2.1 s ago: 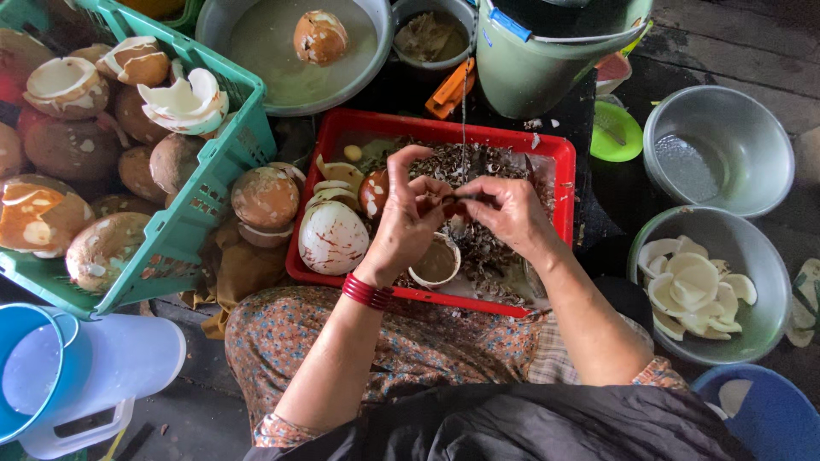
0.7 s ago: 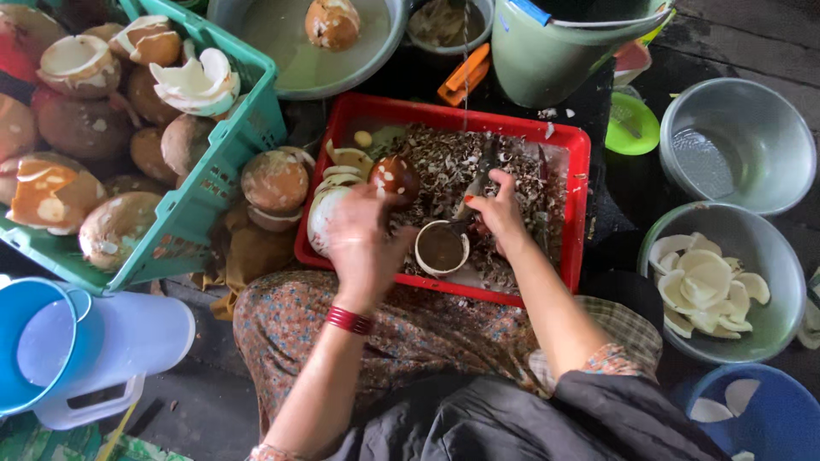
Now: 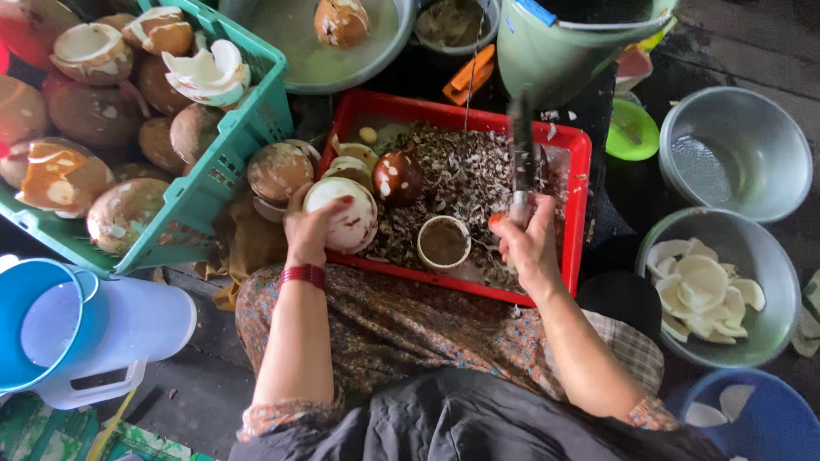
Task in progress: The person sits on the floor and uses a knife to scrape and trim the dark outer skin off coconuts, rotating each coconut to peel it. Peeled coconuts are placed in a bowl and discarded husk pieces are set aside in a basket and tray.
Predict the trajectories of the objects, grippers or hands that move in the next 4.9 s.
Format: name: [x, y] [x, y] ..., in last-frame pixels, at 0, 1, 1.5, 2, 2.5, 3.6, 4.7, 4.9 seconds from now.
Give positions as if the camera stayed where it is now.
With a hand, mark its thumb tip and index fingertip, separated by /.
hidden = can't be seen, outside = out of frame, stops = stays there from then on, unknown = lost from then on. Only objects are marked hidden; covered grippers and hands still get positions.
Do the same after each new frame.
white peeled coconut: [341, 214] [405, 163] [371, 162] [219, 160] outside outside [411, 148] [414, 162]
large knife with pale handle: [520, 164] [441, 185] [380, 153] [411, 62] [200, 232] [180, 271] [416, 218] [455, 209]
left hand: [344, 195]/[325, 175] [382, 175]/[388, 149] [324, 154]/[358, 134] [142, 188]/[189, 139] outside [66, 296]/outside [375, 153]/[400, 133] [368, 163]/[396, 140]
right hand: [498, 221]/[512, 207] [457, 214]/[453, 220] [431, 183]/[443, 168] [425, 131]/[413, 146] [280, 250]/[281, 253] [231, 270]/[238, 254] [474, 221]/[471, 221] [452, 225]/[453, 231]

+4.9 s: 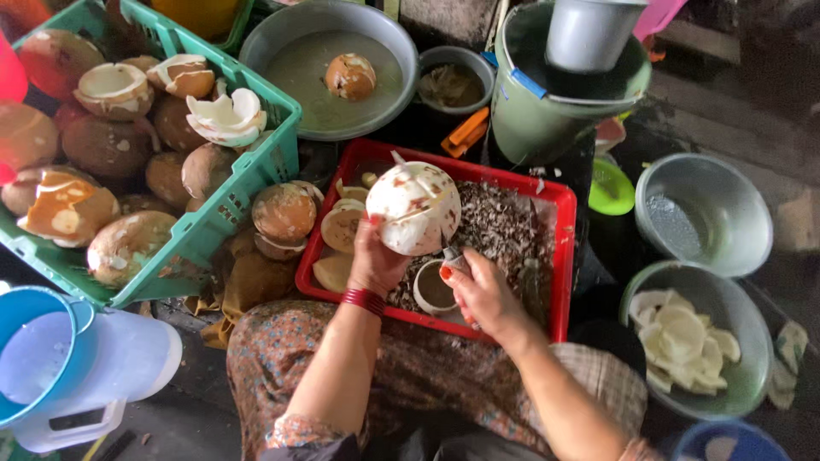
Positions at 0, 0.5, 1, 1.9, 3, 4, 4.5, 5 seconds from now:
white peeled coconut: [414, 207] [399, 210] [422, 231] [440, 263] [441, 231] [353, 107] [411, 94] [602, 251]
large knife with pale handle: [451, 254] [437, 234] [443, 225] [453, 208] hidden hidden hidden hidden
left hand: [370, 206]/[397, 185] [358, 210]/[377, 194] [382, 222]/[404, 203] [417, 286]/[423, 232] [414, 258]/[409, 207] [339, 119]/[328, 100] [338, 115]/[340, 101] [517, 248]/[512, 218]
right hand: [449, 269]/[449, 275] [449, 259]/[458, 252] [452, 280]/[470, 206] [466, 254]/[457, 224] [464, 236]/[469, 195] [362, 88]/[360, 69] [442, 105]/[456, 81] [624, 258]/[605, 242]

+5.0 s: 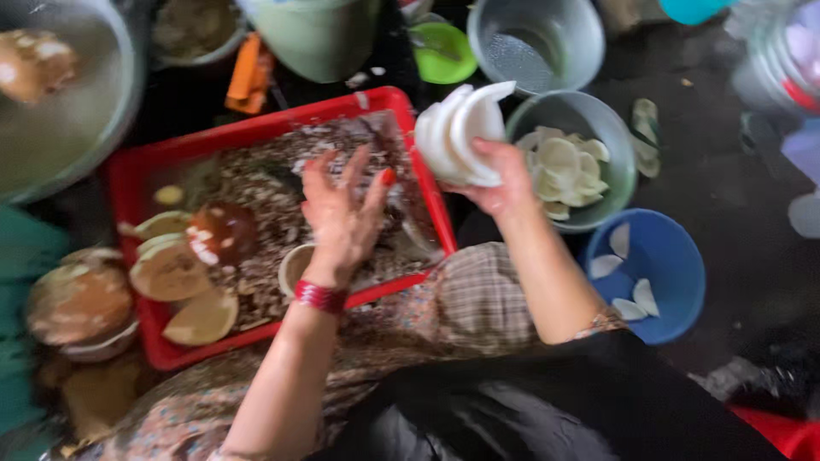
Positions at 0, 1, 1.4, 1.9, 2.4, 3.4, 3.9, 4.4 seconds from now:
white peeled coconut: [461, 134] [556, 149] stops
large knife with pale handle: hidden [289, 211] [314, 180] [306, 218] stops
small glossy brown coconut: [223, 234] [223, 234] [237, 226] [316, 266] stops
dark hand peeler: hidden hidden hidden hidden hidden [308, 183] [310, 191] [310, 210]
left hand: [379, 181]/[358, 152] [197, 262]/[164, 247] [279, 238]/[222, 196] [342, 286]/[300, 233] [344, 279]/[284, 240] [311, 171]/[302, 179] [300, 184]/[300, 179] [350, 288]/[290, 228]
right hand: [481, 133]/[460, 123] [385, 192]/[360, 174] [406, 164]/[388, 158] [384, 214]/[365, 199] [349, 229]/[353, 213] [359, 177]/[351, 176] [347, 212]/[327, 186] [340, 213]/[331, 211]

